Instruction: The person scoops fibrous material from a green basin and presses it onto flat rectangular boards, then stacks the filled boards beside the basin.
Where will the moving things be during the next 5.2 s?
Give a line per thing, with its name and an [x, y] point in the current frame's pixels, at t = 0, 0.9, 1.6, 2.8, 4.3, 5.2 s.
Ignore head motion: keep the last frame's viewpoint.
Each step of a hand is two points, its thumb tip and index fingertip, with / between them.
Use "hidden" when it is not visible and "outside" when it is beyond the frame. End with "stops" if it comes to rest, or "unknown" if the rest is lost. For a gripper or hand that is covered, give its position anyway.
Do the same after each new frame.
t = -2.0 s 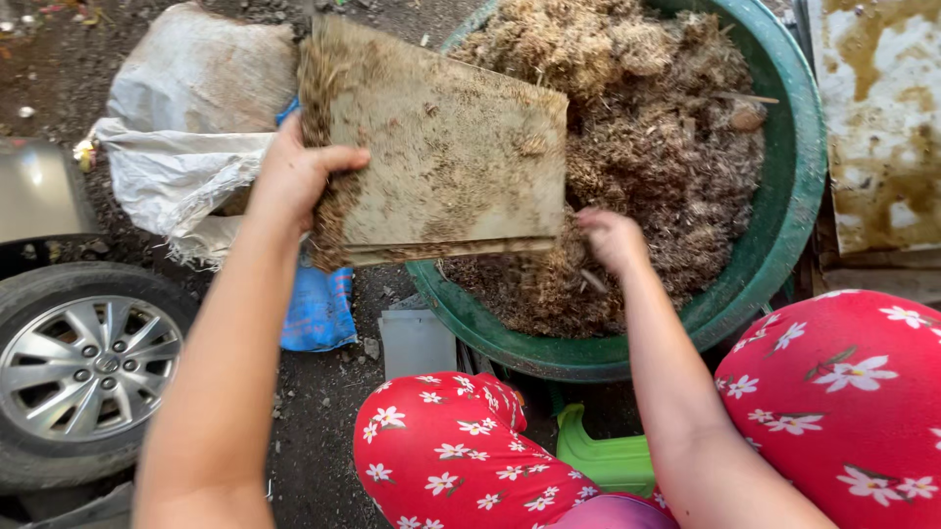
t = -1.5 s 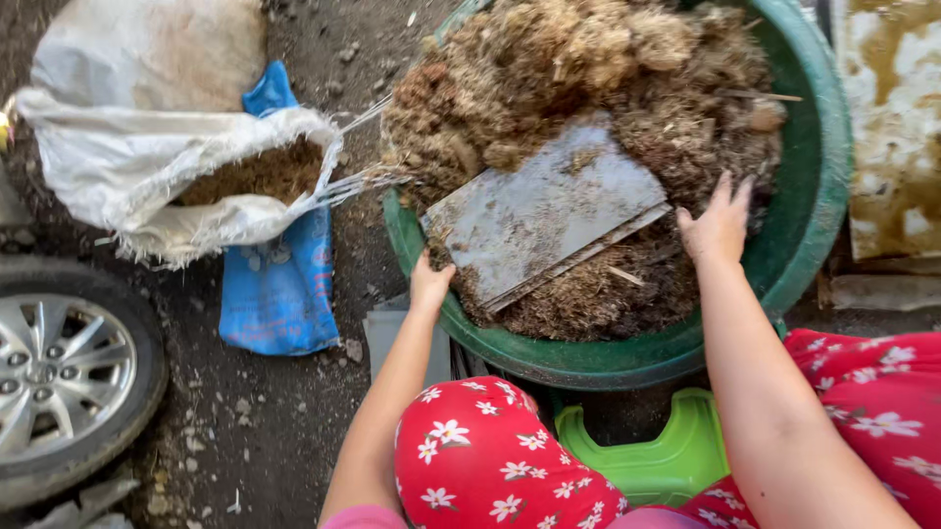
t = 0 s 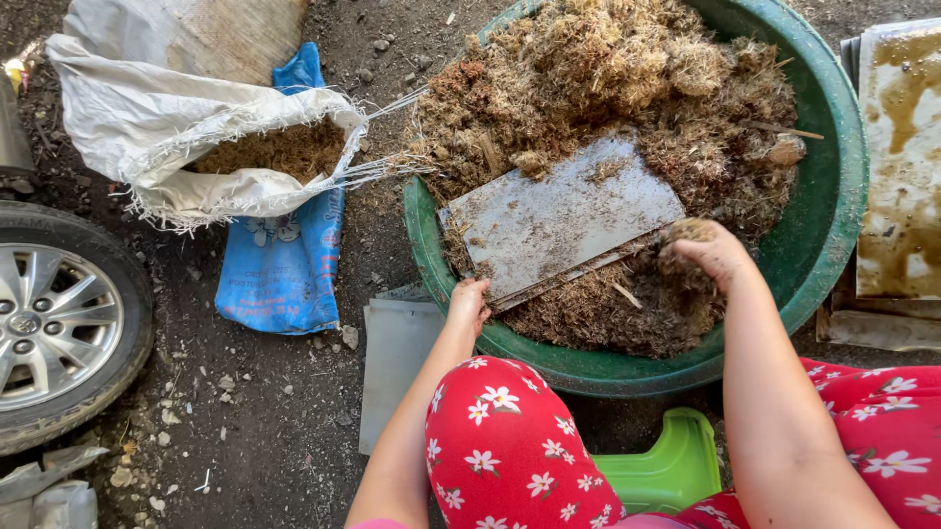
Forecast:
flat grey rectangular board: [562, 220] [560, 216] [550, 176] [576, 210] [534, 241] [447, 202]
clump of brown fibre: [688, 240] [682, 212] [659, 247] [654, 181] [624, 169] [621, 187]
left hand: [491, 273]/[479, 270] [499, 276]/[491, 282] [472, 220]/[455, 204] [530, 212]/[501, 209] [480, 239]/[460, 234] [398, 211]/[383, 208]
right hand: [667, 247]/[667, 228] [665, 213]/[690, 208] [640, 249]/[655, 242] [653, 200]/[664, 194] [620, 174]/[625, 165] [625, 190]/[640, 168]

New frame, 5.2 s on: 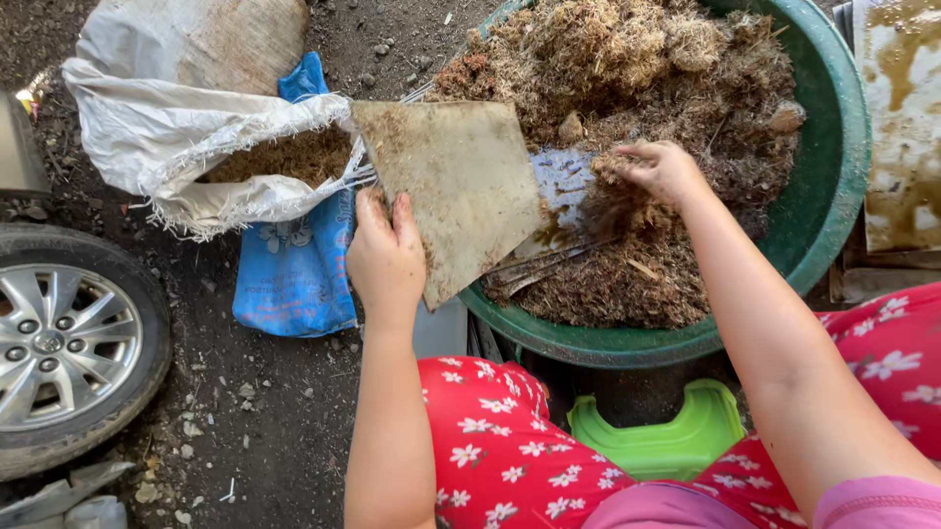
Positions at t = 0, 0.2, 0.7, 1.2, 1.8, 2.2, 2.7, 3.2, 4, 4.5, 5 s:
flat grey rectangular board: [450, 191] [467, 188] [532, 222] [550, 215] [565, 182] [581, 182] [603, 166] [583, 173] [579, 175] [583, 171] [581, 184]
clump of brown fibre: hidden hidden [668, 277] [611, 223] [528, 164] [521, 128] [542, 96] hidden hidden hidden hidden
left hand: [404, 199]/[388, 197] [418, 195]/[396, 189] [468, 227]/[451, 221] [498, 210]/[470, 198] [493, 164]/[487, 155] [501, 167]/[495, 153] [516, 166]/[509, 142] [515, 171]/[508, 153] [513, 162]/[514, 151] [509, 148]/[521, 139] [521, 169]/[509, 153]
right hand: [622, 174]/[635, 153] [653, 252]/[684, 216] [650, 301]/[649, 272] [584, 224]/[589, 201] [513, 171]/[527, 135] [525, 174]/[524, 143] [534, 115]/[539, 77] [570, 132]/[569, 121] [572, 156]/[573, 142] [597, 170]/[593, 168] [596, 216]/[599, 187]

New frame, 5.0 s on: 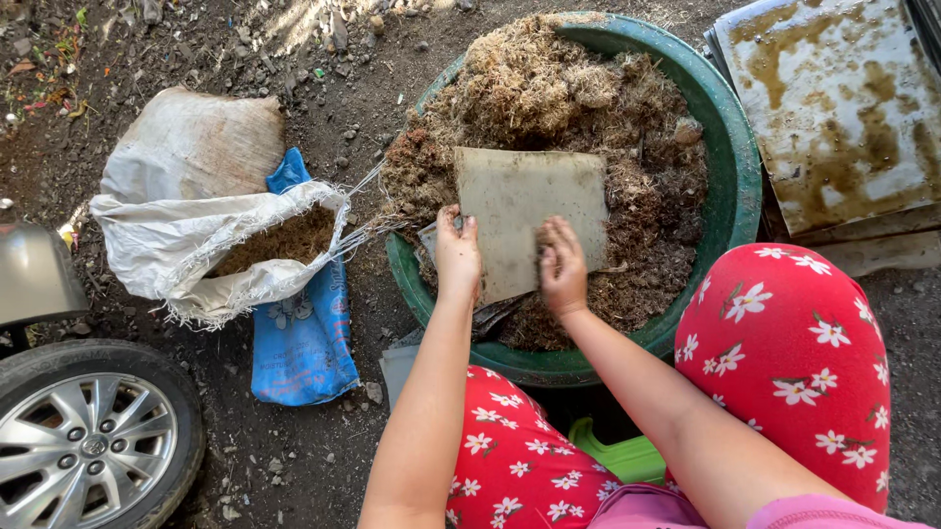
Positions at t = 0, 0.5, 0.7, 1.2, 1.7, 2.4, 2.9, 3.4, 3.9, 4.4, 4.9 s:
flat grey rectangular board: [529, 220] [525, 222] [531, 219] [516, 230] [502, 207] [566, 205] [498, 225] [500, 232] [520, 248] [506, 237] [506, 244]
clump of brown fibre: hidden hidden hidden hidden hidden [644, 272] [649, 268] [520, 219] [578, 209] [511, 186] hidden
left hand: [472, 218]/[461, 206] [464, 216]/[451, 201] [469, 227]/[463, 216] [446, 239]/[445, 226] [413, 233]/[408, 214] [511, 221]/[532, 197] [441, 221]/[456, 207] [429, 221]/[439, 198] [460, 243]/[449, 238] [440, 233]/[424, 223] [443, 246]/[427, 226]
right hand: [548, 246]/[547, 220] [537, 197]/[560, 175] [567, 152]/[570, 130] [533, 147]/[556, 120] [630, 193]/[662, 174] [629, 307]/[631, 250] [648, 289]/[632, 259] [502, 223]/[512, 194] [577, 202]/[595, 178] [470, 218]/[464, 185] [581, 206]/[581, 175]

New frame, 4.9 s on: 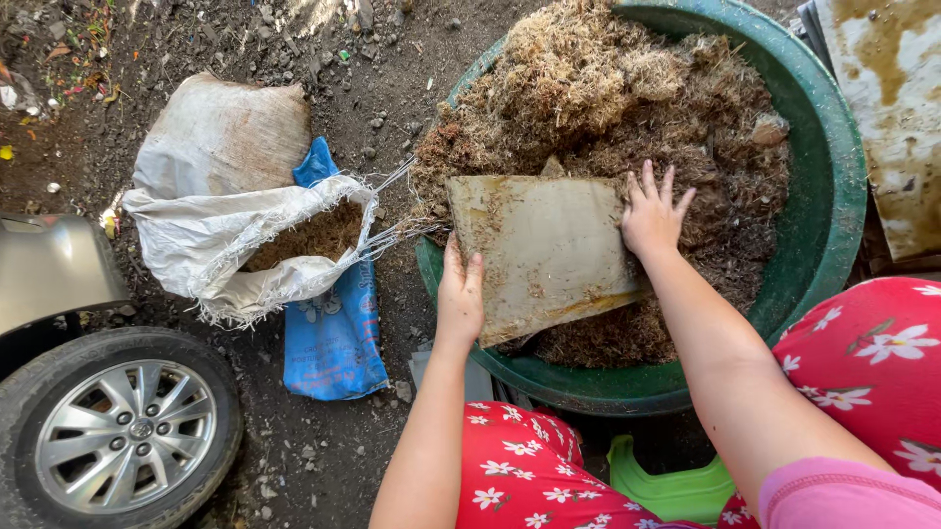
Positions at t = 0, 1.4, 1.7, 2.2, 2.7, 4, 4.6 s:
flat grey rectangular board: [547, 253] [548, 244] [546, 240] [546, 238] [541, 239] [527, 219] [532, 206]
clump of pale tan fibre: [653, 73] [603, 119] [572, 190] [524, 202] [544, 185] [572, 220] [511, 252]
left hand: [478, 256]/[460, 231] [490, 241]/[477, 220] [495, 235]/[480, 213] [485, 228]/[477, 211] [480, 229]/[472, 213] [454, 208]/[444, 197] [442, 196]/[464, 184]
right hand: [627, 203]/[629, 169] [596, 145]/[593, 126] [572, 182]/[575, 172] [522, 212]/[527, 192] [537, 179]/[541, 170] [551, 205]/[551, 203] [506, 253]/[506, 236]

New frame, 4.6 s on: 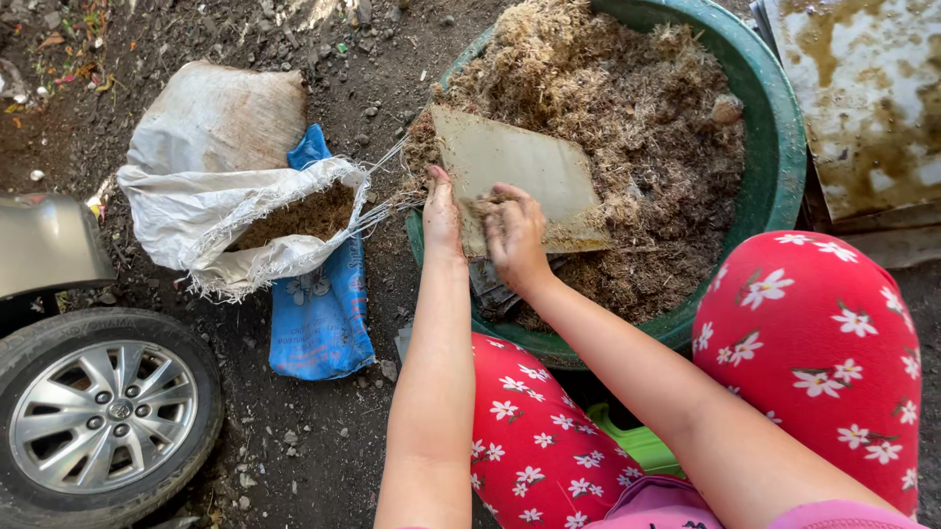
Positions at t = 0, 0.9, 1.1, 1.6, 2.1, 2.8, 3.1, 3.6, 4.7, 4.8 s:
flat grey rectangular board: [518, 184] [498, 219] [489, 223] [510, 232] [513, 243] [528, 226] [512, 210] [533, 194] stops
clump of pale tan fibre: [497, 213] [617, 216] hidden hidden hidden hidden hidden hidden hidden hidden
left hand: [434, 170]/[455, 163] [433, 218]/[424, 207] [417, 225]/[407, 214] [431, 229]/[425, 219] [431, 242]/[427, 230] [417, 226]/[443, 227] [447, 207]/[448, 195] [471, 194]/[452, 179] [416, 192]/[468, 181] [422, 194]/[461, 188]
right hand: [492, 223]/[492, 207] [573, 222]/[570, 205] [592, 229]/[593, 202] [611, 209]/[617, 192] [585, 181]/[588, 158] [600, 154]/[604, 136] [519, 153]/[521, 139] [450, 110]/[452, 88] [483, 230]/[487, 196] [519, 224]/[527, 196]

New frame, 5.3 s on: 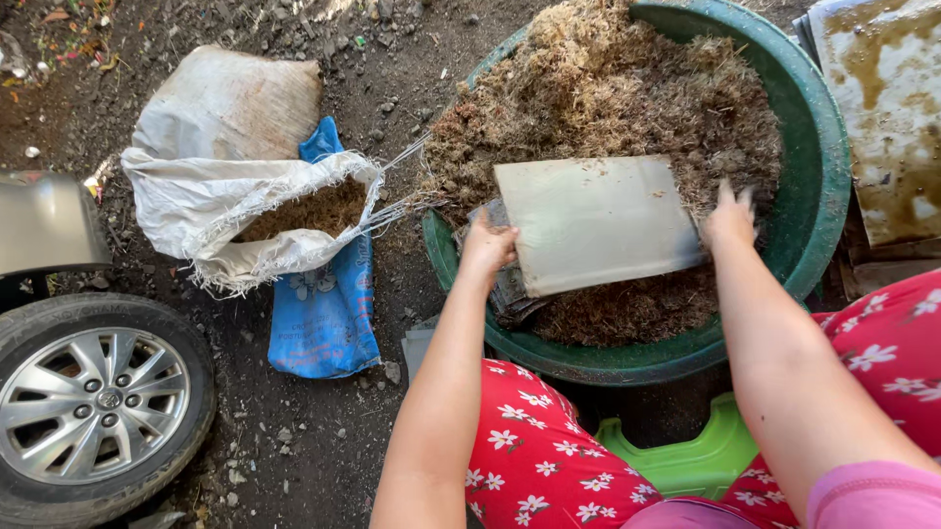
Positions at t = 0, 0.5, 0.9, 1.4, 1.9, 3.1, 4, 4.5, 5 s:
flat grey rectangular board: [597, 223] [564, 171] [576, 164] [515, 193] [503, 212] [517, 219] [452, 200] [375, 379] [450, 400]
clump of brown fibre: hidden hidden [695, 258] [599, 213] [577, 206] [561, 152] hidden hidden hidden
left hand: [516, 229]/[486, 210] [469, 181]/[463, 160] [482, 178]/[499, 150] [447, 190]/[449, 166] [434, 209]/[442, 196] [468, 225]/[459, 204] [404, 239]/[389, 226] [357, 479]/[354, 465] [429, 466]/[423, 478]
right hand: [702, 209]/[720, 166] [676, 250]/[698, 179] [681, 261]/[688, 228] [582, 216]/[588, 186] [570, 209]/[572, 198] [552, 149]/[550, 136] [613, 172]/[601, 144] unknown

